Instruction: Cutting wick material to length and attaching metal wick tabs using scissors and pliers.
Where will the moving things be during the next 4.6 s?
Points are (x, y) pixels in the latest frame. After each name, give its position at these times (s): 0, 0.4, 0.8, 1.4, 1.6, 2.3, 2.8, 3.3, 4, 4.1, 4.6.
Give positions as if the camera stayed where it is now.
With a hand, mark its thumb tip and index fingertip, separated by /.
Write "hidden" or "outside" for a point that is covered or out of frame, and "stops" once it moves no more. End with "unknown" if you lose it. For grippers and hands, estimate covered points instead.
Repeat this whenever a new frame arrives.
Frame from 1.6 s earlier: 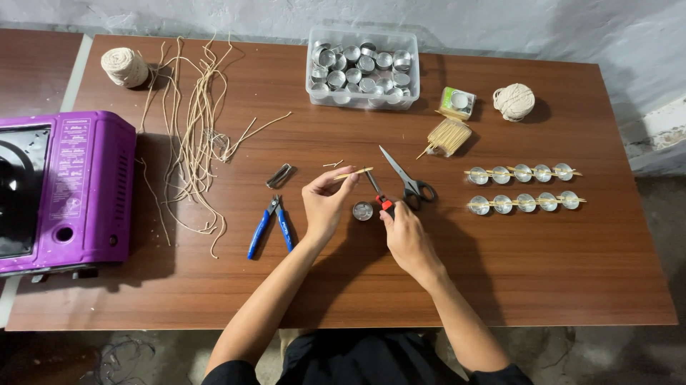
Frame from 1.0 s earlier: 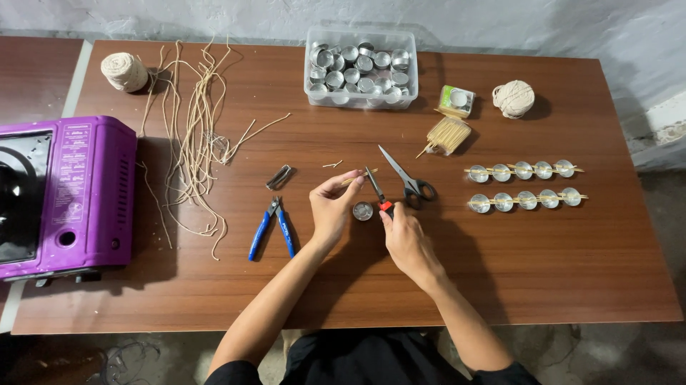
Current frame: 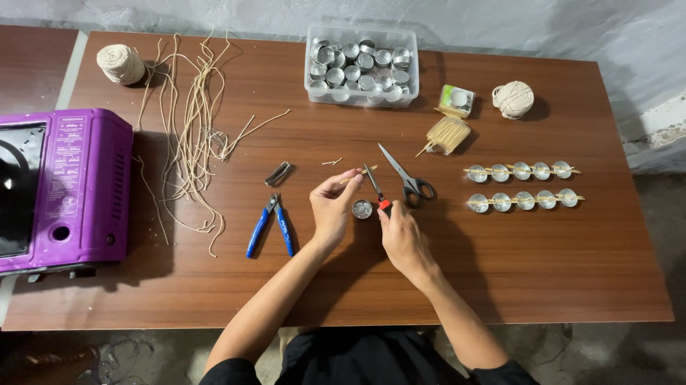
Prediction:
red and black needle-nose pliers: (383, 203) (383, 201) (382, 202) (382, 201) (382, 203) (396, 197) (414, 190) (379, 209) (217, 225) (211, 225) (224, 219)
wooden toothpick wick holder: (360, 173) (360, 174) (360, 174) (359, 173) (360, 174) (343, 170) (334, 184) (334, 186) (331, 188) (330, 188) (341, 185)
left hand: (364, 177)/(357, 169) (364, 177)/(358, 169) (363, 176)/(357, 169) (363, 176)/(357, 169) (364, 177)/(357, 169) (348, 171)/(341, 167) (337, 190)/(331, 185) (387, 244)/(375, 215) (209, 241)/(211, 228) (203, 240)/(203, 232) (214, 234)/(209, 221)
right hand: (379, 212)/(389, 213) (378, 210)/(389, 212) (373, 203)/(382, 205) (377, 211)/(388, 213) (377, 211)/(389, 212) (394, 205)/(395, 209) (416, 195)/(401, 206) (376, 212)/(367, 229) (343, 186)/(338, 179) (341, 190)/(338, 182) (352, 185)/(354, 185)

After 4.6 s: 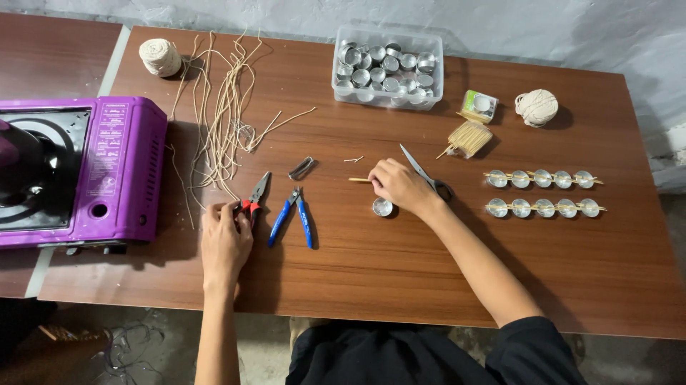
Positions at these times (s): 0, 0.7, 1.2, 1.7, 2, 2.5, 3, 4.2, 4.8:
wooden toothpick wick holder: (363, 180) (383, 181) (376, 175) (336, 157) (344, 159) (378, 182) (381, 189) (378, 185) (381, 181)
short wick piece: (359, 158) (359, 158) (359, 158) (359, 158) (359, 158) (385, 169) (385, 184) hidden hidden
left hand: (241, 219)/(236, 206) (379, 181)/(376, 180) (375, 176)/(369, 173) (340, 158)/(340, 155) (352, 163)/(347, 155) (380, 190)/(379, 181) (381, 195)/(381, 188) (379, 191)/(375, 182) (381, 189)/(373, 179)
right hand: (374, 181)/(376, 181) (387, 188)/(386, 181) (380, 183)/(378, 179) (373, 154)/(367, 147) (364, 161)/(364, 154) (387, 166)/(384, 154) (389, 183)/(385, 179) (382, 183)/(381, 181) (381, 181)/(382, 181)

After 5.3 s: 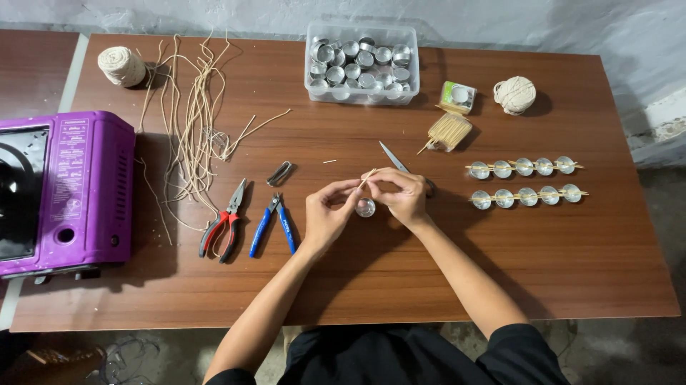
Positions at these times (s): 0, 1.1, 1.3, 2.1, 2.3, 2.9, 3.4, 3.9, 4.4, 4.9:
wooden toothpick wick holder: (364, 180) (364, 187) (359, 187) (357, 191) (359, 197) (355, 189) (357, 187) (358, 187) (369, 195) (369, 195)
left hand: (364, 192)/(361, 180) (362, 195)/(362, 189) (356, 190)/(356, 185) (351, 192)/(345, 176) (353, 194)/(347, 177) (349, 189)/(338, 174) (350, 188)/(340, 172) (352, 188)/(340, 172) (370, 199)/(363, 184) (364, 195)/(364, 186)
right hand: (363, 182)/(365, 182) (371, 184)/(369, 185) (369, 187)/(364, 188) (362, 191)/(357, 194) (362, 197)/(357, 197) (359, 191)/(354, 190) (363, 189)/(356, 187) (365, 188)/(359, 191) (375, 195)/(371, 201) (376, 195)/(369, 197)

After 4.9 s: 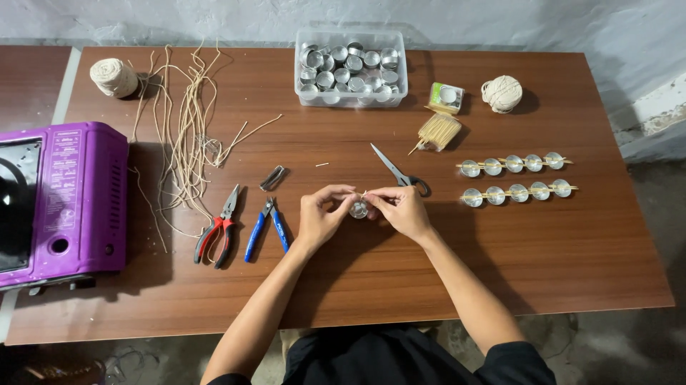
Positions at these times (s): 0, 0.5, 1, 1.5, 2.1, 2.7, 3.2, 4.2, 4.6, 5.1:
wooden toothpick wick holder: (361, 197) (359, 207) (359, 205) (359, 207) (359, 208) (361, 207) (361, 208) (567, 222) (586, 214) (582, 207)
short wick piece: (362, 197) (359, 209) (359, 207) (359, 208) (359, 208) (361, 208) (360, 208) (567, 222) (585, 214) (580, 207)
aluminium tealight cup: (359, 210) (359, 210) (359, 210) (359, 210) (359, 210) (359, 210) (360, 209) (569, 222) (587, 214) (582, 207)
left hand: (357, 197)/(356, 189) (343, 201)/(342, 207) (347, 204)/(338, 210) (348, 210)/(341, 214) (348, 211)/(342, 212) (348, 214)/(344, 206) (344, 219)/(341, 204) (370, 221)/(364, 206) (372, 213)/(371, 201) (366, 213)/(367, 202)
right hand: (368, 197)/(361, 199) (368, 204)/(361, 200) (369, 203)/(365, 201) (370, 207)/(366, 206) (371, 209)/(367, 205) (369, 220)/(368, 196) (363, 223)/(365, 198) (559, 237)/(569, 217) (576, 226)/(582, 211) (572, 219)/(576, 203)

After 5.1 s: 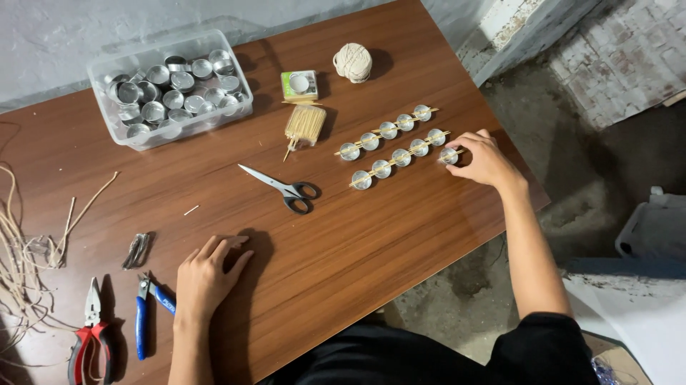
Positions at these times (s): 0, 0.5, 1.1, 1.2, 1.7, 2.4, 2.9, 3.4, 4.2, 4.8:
wooden toothpick wick holder: (450, 155) (445, 158) (438, 163) stops
short wick piece: (449, 155) (444, 158) (437, 163) stops
aluminium tealight cup: (449, 156) (444, 159) (437, 164) stops
aluminium tealight cup: hidden hidden hidden hidden (212, 65) (241, 227) (243, 233) stops
folded dark metal strip: (137, 250) (137, 250) (137, 250) (137, 250) (137, 250) (137, 250) (136, 246) (173, 234) stops
left hand: (247, 251)/(243, 240) (234, 264)/(223, 249) (243, 257)/(233, 244) (241, 256)/(230, 245) (236, 255)/(224, 242) (159, 248)/(141, 246) (145, 258)/(126, 255) (163, 235)/(161, 230) (150, 240)/(148, 240) (156, 248)/(151, 246)
right hand: (447, 168)/(447, 150) (398, 141)/(397, 123) (217, 89)/(219, 71) (218, 88)/(223, 74) (211, 70)/(215, 70) (248, 243)/(235, 226) (307, 149)/(301, 139) (217, 224)/(204, 208) (185, 234)/(181, 231) (192, 229)/(190, 231)

